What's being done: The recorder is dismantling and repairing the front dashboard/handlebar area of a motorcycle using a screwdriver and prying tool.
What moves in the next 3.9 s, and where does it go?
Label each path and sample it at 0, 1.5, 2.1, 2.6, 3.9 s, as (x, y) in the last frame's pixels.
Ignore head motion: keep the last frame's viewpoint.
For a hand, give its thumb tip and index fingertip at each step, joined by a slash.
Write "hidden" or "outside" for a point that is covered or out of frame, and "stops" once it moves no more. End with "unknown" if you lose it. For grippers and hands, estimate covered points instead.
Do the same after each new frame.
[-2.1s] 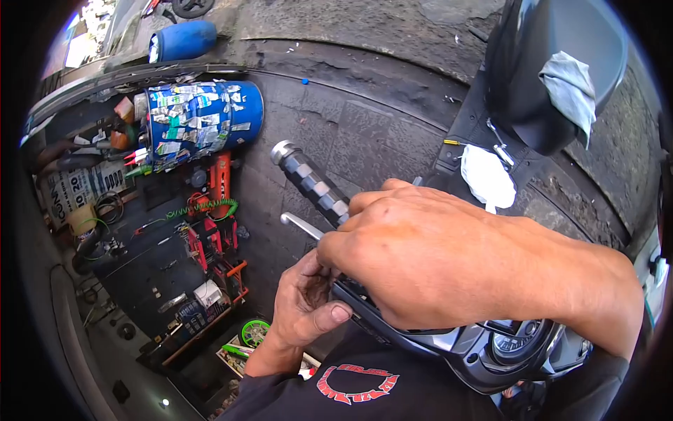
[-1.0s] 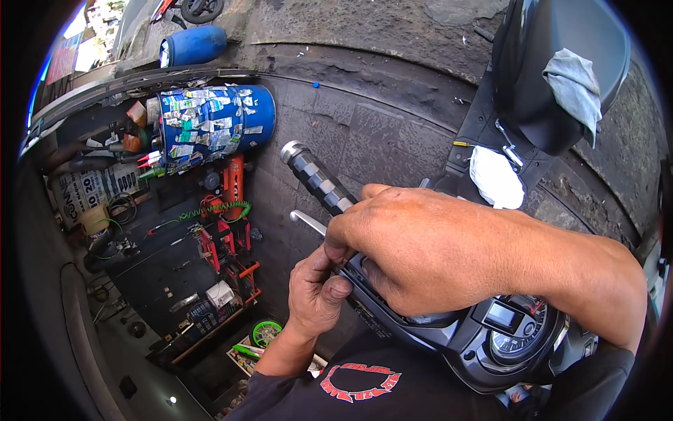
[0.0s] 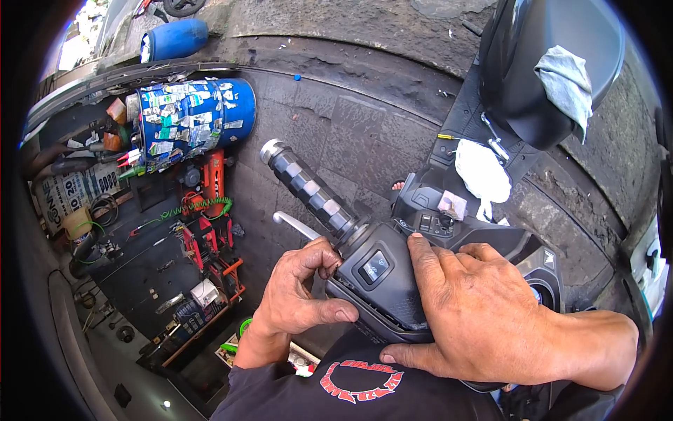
black scooter handlebar with dashboard: (505, 326) (502, 314) (506, 314) (509, 298) (509, 310)
left hand: (356, 323)/(335, 276) (351, 303)/(394, 218) (334, 250)/(377, 231) (379, 253)/(415, 248) (357, 189)/(369, 187)
right hand: (396, 352)/(433, 240) (395, 349)/(422, 248) (587, 323)/(597, 303) (560, 339)/(577, 324) (493, 366)/(491, 368)

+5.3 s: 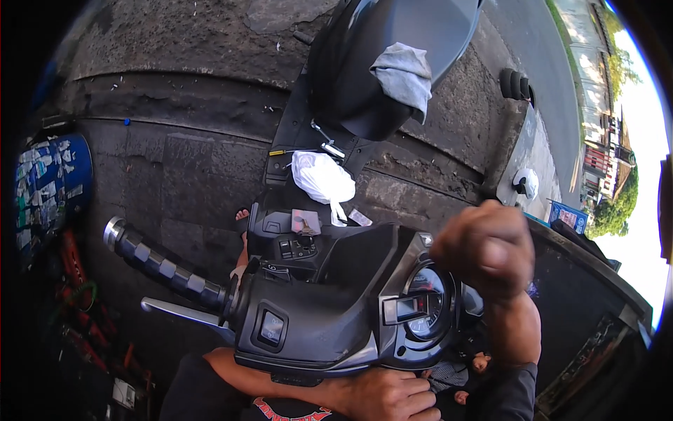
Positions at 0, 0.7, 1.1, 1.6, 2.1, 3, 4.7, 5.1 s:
left hand: outside/(415, 415) (432, 419)/(402, 411) outside outside (94, 354)/(137, 365) (129, 320)/(169, 299) (338, 338)/(339, 337) (350, 322)/(349, 318)
right hand: (465, 232)/(462, 260) (553, 220)/(520, 257) (557, 300)/(539, 317) (559, 326)/(541, 334) (509, 307)/(499, 314) (525, 278)/(515, 260) (455, 301)/(451, 298) (384, 307)/(382, 305)

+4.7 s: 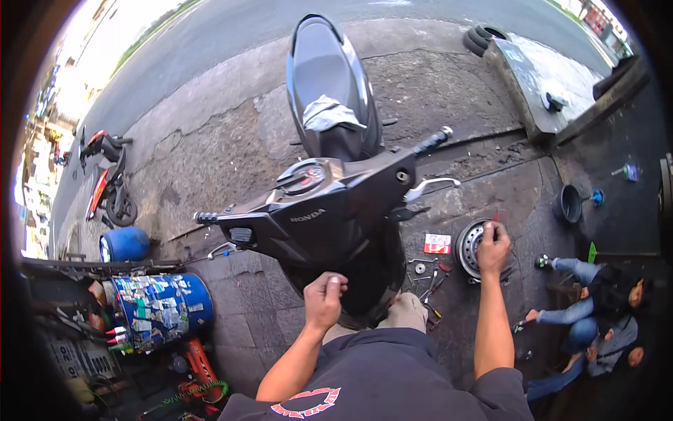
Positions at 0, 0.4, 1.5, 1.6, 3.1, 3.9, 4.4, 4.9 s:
dark gray rag: hidden (500, 271) (500, 271) (500, 271) (500, 271) (495, 296) (438, 347) (443, 366)
left hand: (334, 275)/(345, 282) (343, 261)/(352, 266) (328, 368)/(334, 374) (332, 365)/(337, 371) (370, 353)/(370, 357) (463, 318)/(454, 315) (467, 349)/(463, 333) (449, 385)/(458, 365)
right hand: (490, 224)/(488, 226) (472, 295)/(472, 295) (467, 385)/(469, 382) (467, 387)/(469, 383) (497, 293)/(496, 292) (508, 301)/(508, 298) (447, 330)/(443, 320) (446, 375)/(450, 357)

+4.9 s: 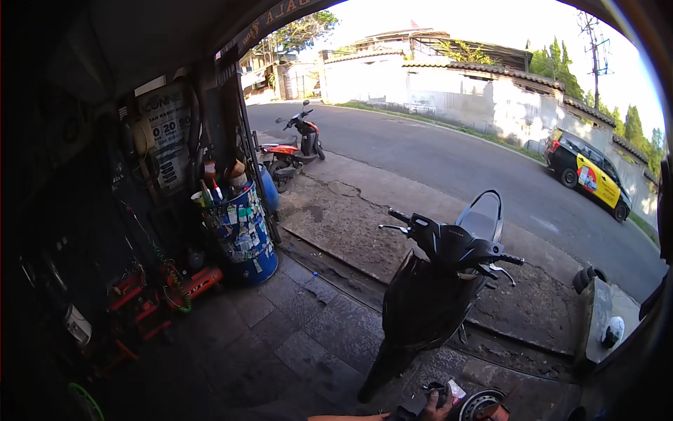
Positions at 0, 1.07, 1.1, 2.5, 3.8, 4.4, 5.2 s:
dark gray rag: (429, 400) (414, 417) (411, 416) outside stops
left hand: (438, 392)/(449, 392) (438, 391)/(440, 391) (437, 392)/(438, 393) (406, 401)/(397, 408) (479, 366)/(471, 374) (484, 344)/(481, 350) (502, 324)/(501, 329)
right hand: (437, 391)/(446, 385) (433, 403)/(450, 388) (431, 404)/(447, 390) outside (530, 284)/(529, 284) (506, 249)/(503, 248) (514, 284)/(509, 285)

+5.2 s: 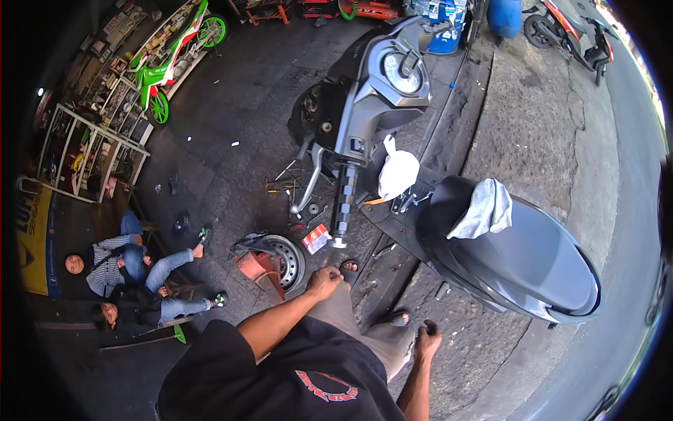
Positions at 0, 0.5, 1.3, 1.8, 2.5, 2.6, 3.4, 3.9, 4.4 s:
orange plastic pry tool: (374, 201) (374, 201) (381, 211) (379, 220) stops
left hand: (345, 275)/(340, 275) (371, 222)/(370, 218) (374, 212)/(373, 208) (379, 215)/(379, 207) (375, 203)/(374, 197) (375, 202)/(375, 196) (382, 202)/(380, 198) (331, 206)/(331, 205) (292, 210)/(288, 210)
right hand: (423, 329)/(428, 323) (408, 259)/(409, 254) (410, 221)/(411, 218) (414, 184)/(421, 175) (419, 186)/(420, 175) (419, 182)/(419, 173) (424, 177)/(421, 165) (421, 189)/(420, 184) (365, 245)/(367, 238)

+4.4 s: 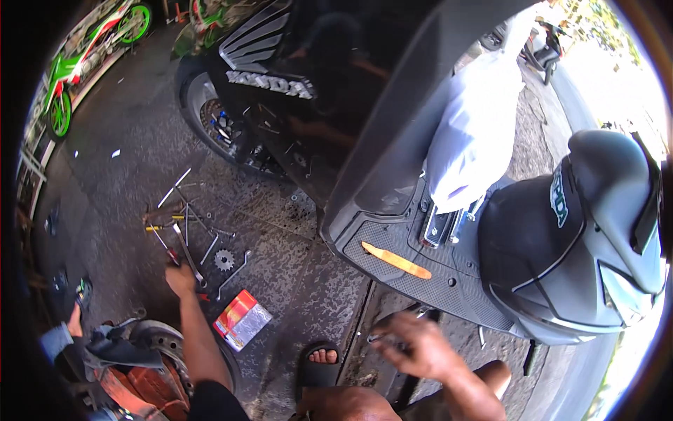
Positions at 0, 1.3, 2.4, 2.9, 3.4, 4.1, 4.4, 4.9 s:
red-handled screwdriver: (171, 254) hidden hidden hidden hidden hidden (646, 300) (624, 304)
left hand: (191, 265)/(186, 264) (398, 217)/(391, 212) unknown

